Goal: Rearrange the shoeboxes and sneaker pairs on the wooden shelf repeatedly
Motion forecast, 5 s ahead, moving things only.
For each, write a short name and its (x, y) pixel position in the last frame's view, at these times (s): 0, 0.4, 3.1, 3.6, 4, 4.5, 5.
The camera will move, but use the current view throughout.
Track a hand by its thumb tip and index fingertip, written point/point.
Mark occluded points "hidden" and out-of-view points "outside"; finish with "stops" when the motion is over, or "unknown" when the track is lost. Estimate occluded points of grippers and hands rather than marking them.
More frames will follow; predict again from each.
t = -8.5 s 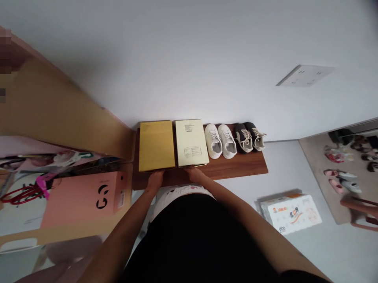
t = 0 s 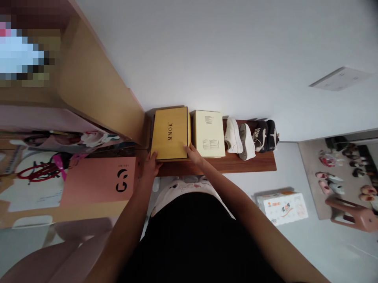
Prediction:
cream shoebox: (209, 134) (209, 134) (217, 135) (210, 136) (208, 137) (203, 135) (203, 134)
right hand: (183, 145)/(184, 142) (184, 146)/(185, 145) (230, 145)/(225, 142) unknown

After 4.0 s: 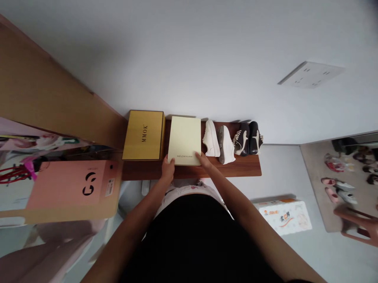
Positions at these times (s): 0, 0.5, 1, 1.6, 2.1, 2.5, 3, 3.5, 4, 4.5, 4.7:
white sneaker: (226, 145) (226, 145) (226, 145) (226, 145) (225, 144) (224, 144) (224, 139) (220, 136) stops
right hand: (195, 152)/(194, 151) (193, 149)/(193, 149) (191, 146)/(191, 146) (220, 158)/(218, 157) (223, 163)/(228, 158) (225, 163)/(228, 160) (222, 160)/(222, 158) (220, 154)/(219, 153) (218, 153)/(217, 152) (236, 151)/(237, 148) (253, 152)/(257, 149)

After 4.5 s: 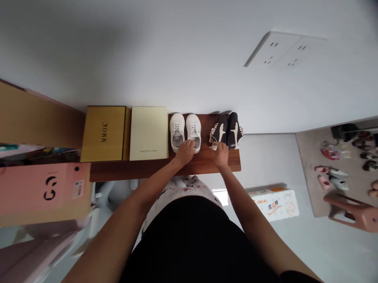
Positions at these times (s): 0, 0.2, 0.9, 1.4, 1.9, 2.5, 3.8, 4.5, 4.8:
yellow shoebox: (105, 134) (105, 134) (105, 134) (105, 134) (105, 134) (105, 134) (105, 134) (75, 142) (96, 144)
left hand: (194, 151)/(194, 146) (208, 153)/(210, 147) (219, 149)/(218, 146) (220, 146)/(220, 145) unknown
right hand: (211, 148)/(212, 144) (231, 148)/(236, 144) (230, 151)/(231, 148) (230, 147)/(228, 144) (230, 147)/(228, 144) (207, 168)/(204, 164) unknown

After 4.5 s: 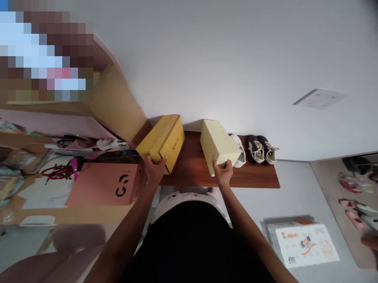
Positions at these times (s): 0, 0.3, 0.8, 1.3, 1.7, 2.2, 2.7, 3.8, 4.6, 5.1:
yellow shoebox: (162, 144) (170, 148) (174, 144) stops
cream shoebox: (219, 146) (212, 148) (209, 146) stops
white sneaker: (239, 150) (239, 150) (239, 150) (239, 150) (238, 148) (239, 153) (241, 158) stops
left hand: (164, 157)/(157, 156) (175, 175)/(176, 176) (177, 173)/(184, 171) (178, 174)/(182, 171) (223, 171)/(224, 164) (226, 156)/(228, 157) (226, 160)/(224, 156) (257, 164)/(255, 162) (193, 174)/(195, 173) (167, 179)/(171, 177)
right hand: (214, 161)/(220, 163) (204, 171)/(202, 170) unknown

